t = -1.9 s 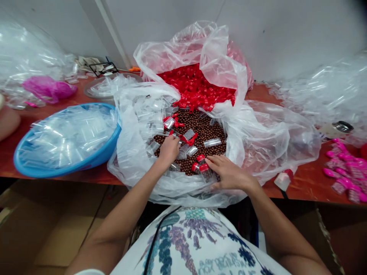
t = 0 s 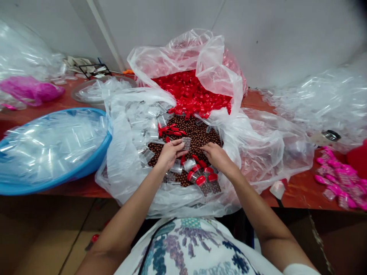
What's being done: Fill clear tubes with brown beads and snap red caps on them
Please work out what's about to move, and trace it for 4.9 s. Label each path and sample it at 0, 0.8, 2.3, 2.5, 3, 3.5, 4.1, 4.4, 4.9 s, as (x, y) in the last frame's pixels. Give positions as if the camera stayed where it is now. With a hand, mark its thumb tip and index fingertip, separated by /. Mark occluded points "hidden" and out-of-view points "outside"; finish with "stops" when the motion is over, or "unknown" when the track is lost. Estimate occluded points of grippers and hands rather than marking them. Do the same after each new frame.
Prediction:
clear plastic tube: (185, 144) (173, 150) (187, 165) (187, 166) (189, 167) (188, 168) (190, 167) (187, 173) (185, 170)
red cap: hidden (182, 160) (191, 156) (191, 160) (193, 161) (192, 162) (192, 158) (189, 164) (186, 161)
left hand: (185, 145)/(186, 140) (173, 159)/(170, 147) (185, 168)/(187, 159) (186, 168)/(187, 159) (189, 171)/(189, 160) (189, 171)/(189, 161) (190, 169)/(190, 161) (188, 156)/(197, 162) (185, 155)/(192, 154)
right hand: (206, 151)/(199, 149) (186, 158)/(179, 154) (199, 153)/(200, 148) (196, 162)/(193, 154) (201, 163)/(192, 156) (198, 167)/(189, 160) (188, 178)/(191, 155) (186, 180)/(187, 163) (194, 173)/(200, 157)

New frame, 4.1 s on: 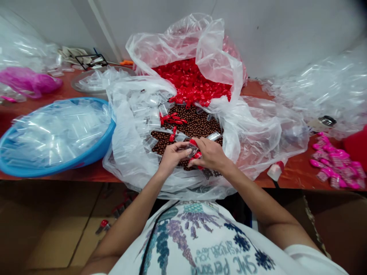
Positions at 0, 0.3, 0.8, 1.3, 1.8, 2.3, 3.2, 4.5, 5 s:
clear plastic tube: (192, 150) (189, 156) (187, 153) (190, 158) (204, 161) (203, 168) (196, 169) hidden hidden
red cap: (193, 142) (191, 147) (188, 145) (192, 151) (206, 153) (204, 161) (192, 163) hidden hidden
clear plastic tube: (180, 137) (180, 137) (180, 137) (180, 137) (183, 138) (187, 136) (201, 132) (175, 145) (176, 143)
left hand: (192, 150)/(191, 144) (190, 139)/(199, 145) (186, 138)/(193, 138) (191, 143)/(196, 142) (181, 137)/(185, 133) (189, 134)/(186, 130) (204, 133)/(201, 130) (179, 147)/(178, 142) (178, 147)/(178, 141)
right hand: (190, 160)/(192, 140) (189, 162)/(189, 147) (196, 155)/(201, 141) (191, 165)/(190, 147) (204, 169)/(205, 151) (203, 177)/(204, 158) (219, 158)/(211, 150) (186, 128)/(185, 128) (181, 135)/(180, 131)

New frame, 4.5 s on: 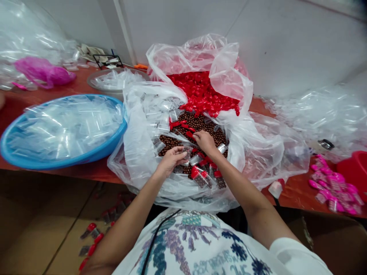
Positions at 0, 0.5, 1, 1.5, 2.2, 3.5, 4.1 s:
clear plastic tube: (186, 152) (187, 150) (191, 152) (194, 152) (200, 154) (202, 163) (203, 164)
red cap: (190, 135) (190, 139) (192, 145) (196, 147) (202, 148) (202, 152) (204, 155)
left hand: (189, 154)/(188, 149) (188, 153)/(187, 147) (192, 155)/(191, 147) (193, 155)/(193, 146) (199, 157)/(200, 148) (197, 148)/(201, 144) (202, 148)/(207, 147)
right hand: (195, 136)/(193, 135) (191, 142)/(190, 138) (197, 148)/(192, 143) (201, 151)/(195, 146) (209, 154)/(203, 147) (198, 173)/(205, 150) (199, 171)/(204, 151)

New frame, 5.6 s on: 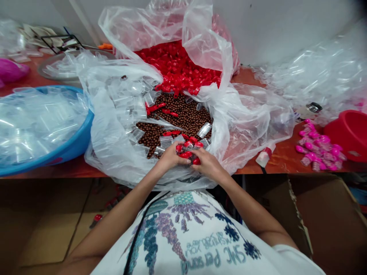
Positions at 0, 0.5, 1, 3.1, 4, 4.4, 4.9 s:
bunch of red-capped bead tubes: (189, 150) (189, 148) (189, 143) (102, 212) (102, 199) stops
left hand: (189, 163)/(185, 145) (190, 159)/(183, 139) (192, 149)/(187, 133) (121, 208)/(120, 203) (89, 211)/(90, 197) (121, 184)/(127, 179) (179, 146)/(178, 147)
right hand: (192, 166)/(190, 152) (193, 161)/(201, 137) unknown

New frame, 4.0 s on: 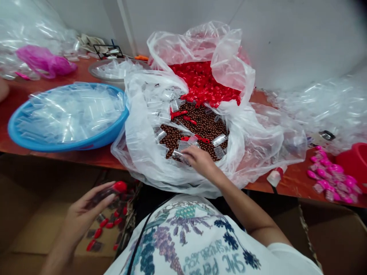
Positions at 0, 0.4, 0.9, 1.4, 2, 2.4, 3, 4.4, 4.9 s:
clear plastic tube: hidden hidden (198, 150) (207, 144) (202, 144) (197, 146) (191, 145) (194, 149) (196, 150)
red cap: hidden hidden hidden hidden (201, 131) (201, 131) (195, 129) (198, 144) (201, 145)
left hand: (116, 196)/(116, 183) (151, 175)/(154, 171) (196, 150)/(195, 151) (211, 146)/(210, 144) (203, 145)/(201, 144) (197, 148)/(195, 146) (191, 148)/(190, 143) (195, 150)/(195, 144) (198, 153)/(197, 145)
right hand: (184, 156)/(181, 154) (194, 152)/(195, 143) (219, 147)/(214, 144) (228, 146)/(222, 143) (219, 141)/(213, 136) (202, 143)/(197, 141) (194, 139)/(190, 136) (200, 151)/(197, 142) (204, 151)/(200, 144)

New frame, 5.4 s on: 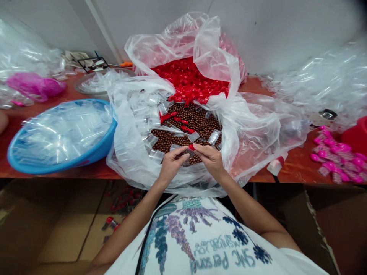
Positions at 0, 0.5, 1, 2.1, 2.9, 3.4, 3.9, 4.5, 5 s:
clear plastic tube: (189, 154) (190, 154) (191, 158) (189, 157) (188, 159) (189, 160) (191, 162) (209, 160) (209, 160)
red cap: (192, 147) (191, 147) (192, 150) (191, 149) (190, 150) (191, 151) (191, 153) (207, 154) (207, 153)
left hand: (189, 156)/(189, 147) (191, 155)/(190, 148) (188, 142)/(195, 152) (184, 140)/(198, 150) (188, 145)/(193, 151) (190, 145)/(196, 152) (192, 146)/(195, 156) (182, 149)/(181, 148) (182, 142)/(182, 142)
right hand: (196, 153)/(192, 147) (190, 161)/(192, 144) (189, 163)/(190, 147) (190, 166)/(194, 146) (188, 168)/(189, 146) (189, 170)/(189, 147) (189, 168)/(190, 152) (211, 160)/(206, 146) (200, 137)/(197, 133)

